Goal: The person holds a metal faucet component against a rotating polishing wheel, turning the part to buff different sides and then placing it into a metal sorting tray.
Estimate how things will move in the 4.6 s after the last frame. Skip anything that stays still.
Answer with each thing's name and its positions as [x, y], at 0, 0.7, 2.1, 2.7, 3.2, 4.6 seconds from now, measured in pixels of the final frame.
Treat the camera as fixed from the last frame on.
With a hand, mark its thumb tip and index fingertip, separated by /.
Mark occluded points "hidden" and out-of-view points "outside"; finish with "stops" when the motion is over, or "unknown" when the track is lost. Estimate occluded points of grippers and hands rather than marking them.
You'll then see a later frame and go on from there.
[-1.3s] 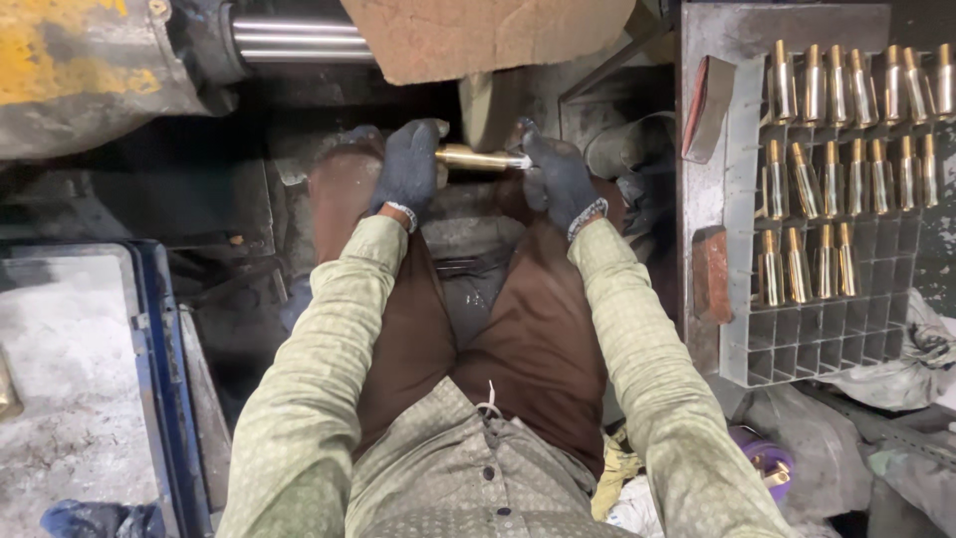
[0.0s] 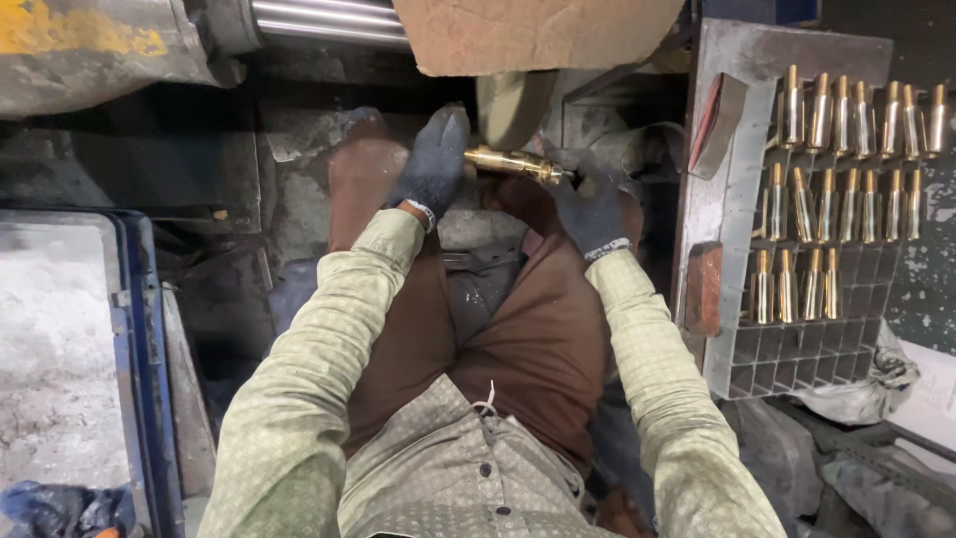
left hand: [459, 122]/[466, 114] [456, 127]/[459, 120] [465, 124]/[470, 117] [466, 123]/[475, 129] [462, 129]/[468, 140] [448, 125]/[455, 127]
right hand: [547, 176]/[554, 157] [545, 177]/[543, 162] [558, 155]/[560, 160] [565, 150]/[558, 158] [565, 145]/[556, 159] [543, 169]/[545, 161]

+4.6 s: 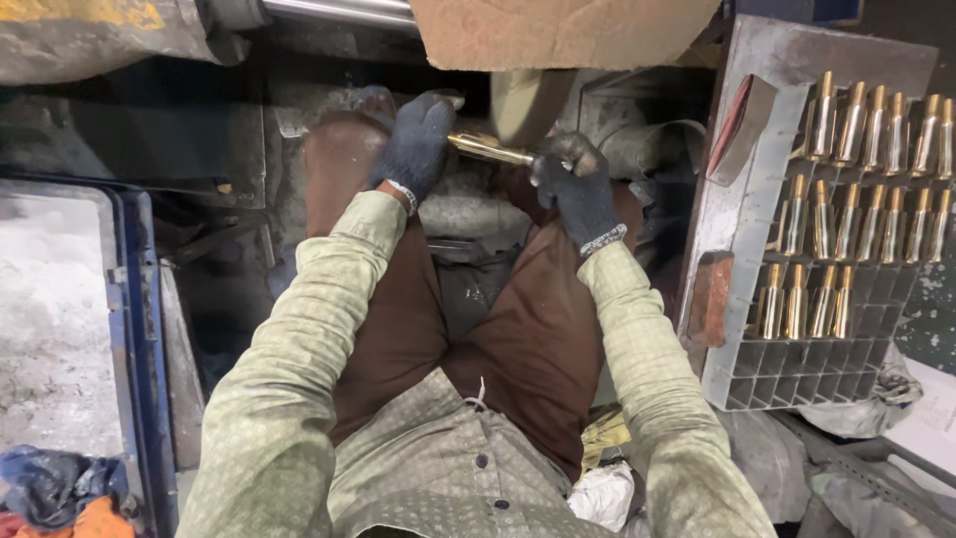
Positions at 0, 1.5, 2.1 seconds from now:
brass faucet handle: [490, 149] [469, 265] [495, 256]
left hand: [444, 108]/[453, 111] [470, 170]/[486, 169] [475, 173]/[500, 160]
right hand: [540, 160]/[543, 152] [485, 365]/[491, 336] [536, 327]/[545, 304]

